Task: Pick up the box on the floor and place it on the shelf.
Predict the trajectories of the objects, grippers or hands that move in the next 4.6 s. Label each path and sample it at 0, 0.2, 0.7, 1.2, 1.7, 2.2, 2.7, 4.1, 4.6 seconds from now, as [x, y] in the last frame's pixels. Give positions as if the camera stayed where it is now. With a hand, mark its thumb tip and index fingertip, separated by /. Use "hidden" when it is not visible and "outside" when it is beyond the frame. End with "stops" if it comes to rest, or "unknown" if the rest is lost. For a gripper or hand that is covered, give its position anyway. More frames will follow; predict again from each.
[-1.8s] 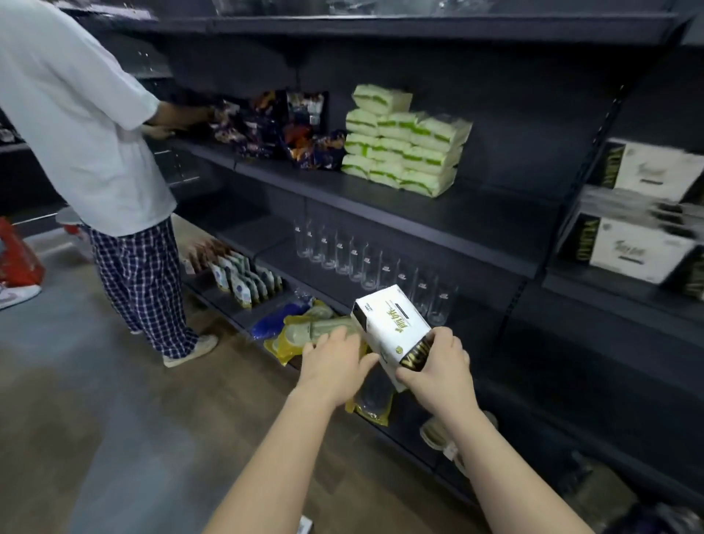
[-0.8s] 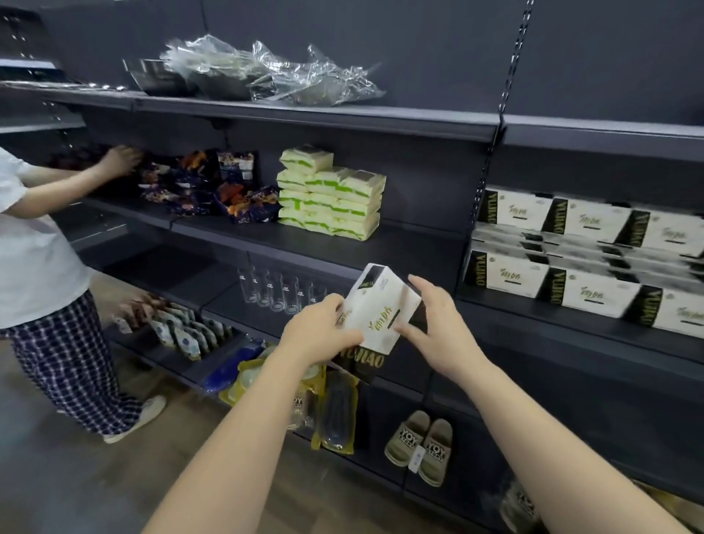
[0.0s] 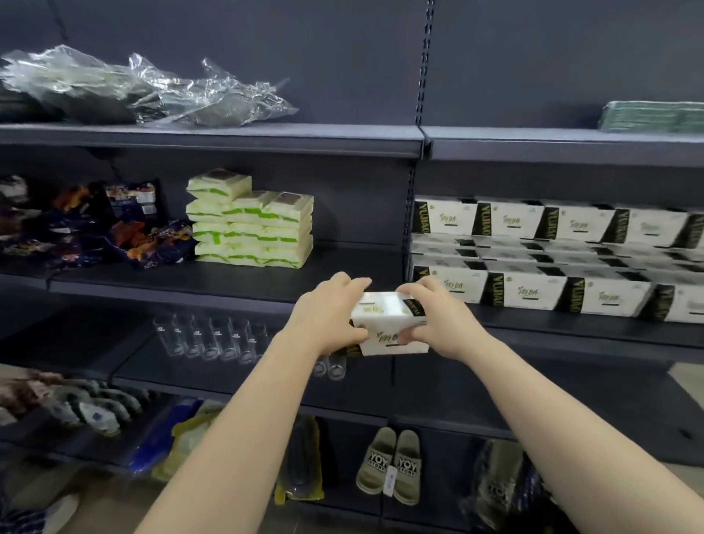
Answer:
white and black tissue box: [387, 324] [415, 290] [454, 234] [452, 227] [448, 219] [450, 218] [450, 218] hidden hidden
left hand: [369, 328]/[371, 275] [396, 299]/[386, 244] [422, 257]/[411, 219] [428, 246]/[416, 223] [421, 246]/[410, 227] [418, 251]/[407, 232] [365, 302]/[355, 277] outside/[233, 513] outside
right hand: [396, 338]/[396, 289] [427, 307]/[435, 262] [464, 244]/[476, 212] [459, 245]/[459, 210] [456, 236]/[455, 206] [453, 232]/[457, 202] [391, 278]/[401, 246] [280, 521]/[282, 482] outside

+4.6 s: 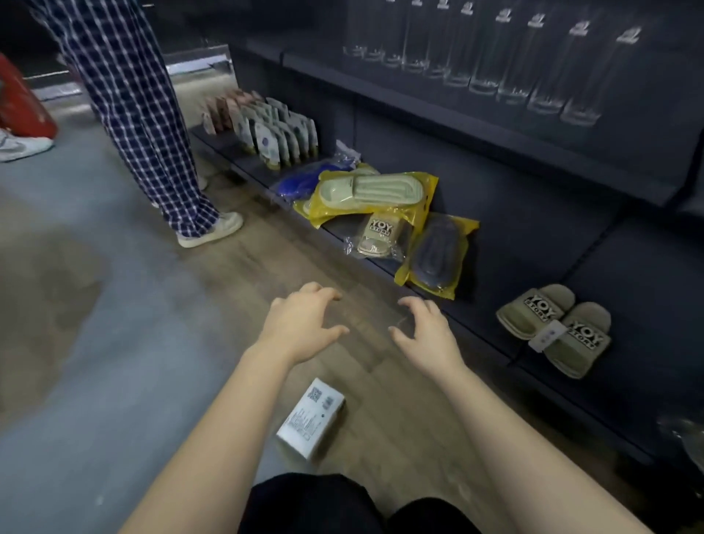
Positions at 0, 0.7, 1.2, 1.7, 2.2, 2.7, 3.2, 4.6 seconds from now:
white and black tissue box: [311, 417] [311, 417] [311, 420] [310, 424] [304, 428] [313, 424] [351, 329] hidden
left hand: [350, 325]/[342, 291] [298, 403]/[292, 371] [291, 405]/[286, 375] [290, 404]/[284, 376] [285, 405]/[278, 377] [289, 401]/[284, 373] [337, 341]/[333, 310] unknown
right hand: [391, 326]/[398, 300] [343, 407]/[348, 387] [340, 415]/[336, 397] [338, 433]/[341, 415] [332, 432]/[317, 390] [332, 443]/[336, 407] [370, 367]/[379, 319] unknown

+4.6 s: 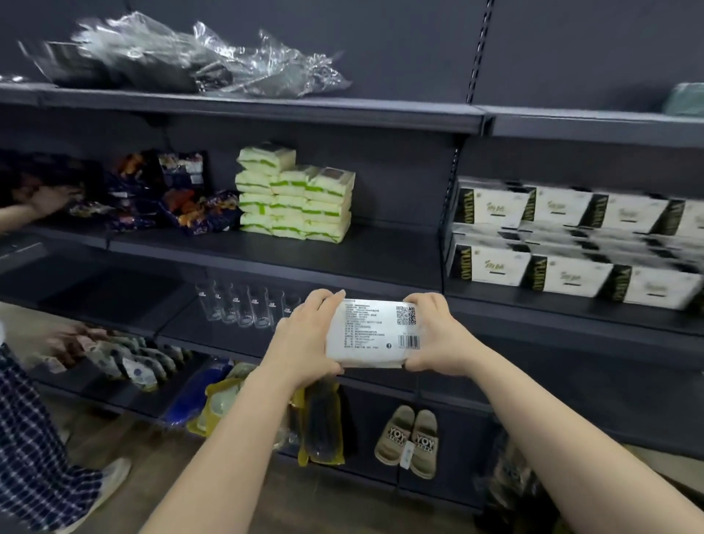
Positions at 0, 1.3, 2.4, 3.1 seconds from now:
white and black tissue box: [374, 331] [475, 306] [593, 209] [582, 197]
left hand: [347, 371]/[342, 288] [442, 315]/[425, 281] [543, 225]/[521, 198] [532, 218]/[518, 192]
right hand: [405, 365]/[403, 303] [470, 322]/[473, 279] [574, 237]/[594, 205] [561, 221]/[572, 191]

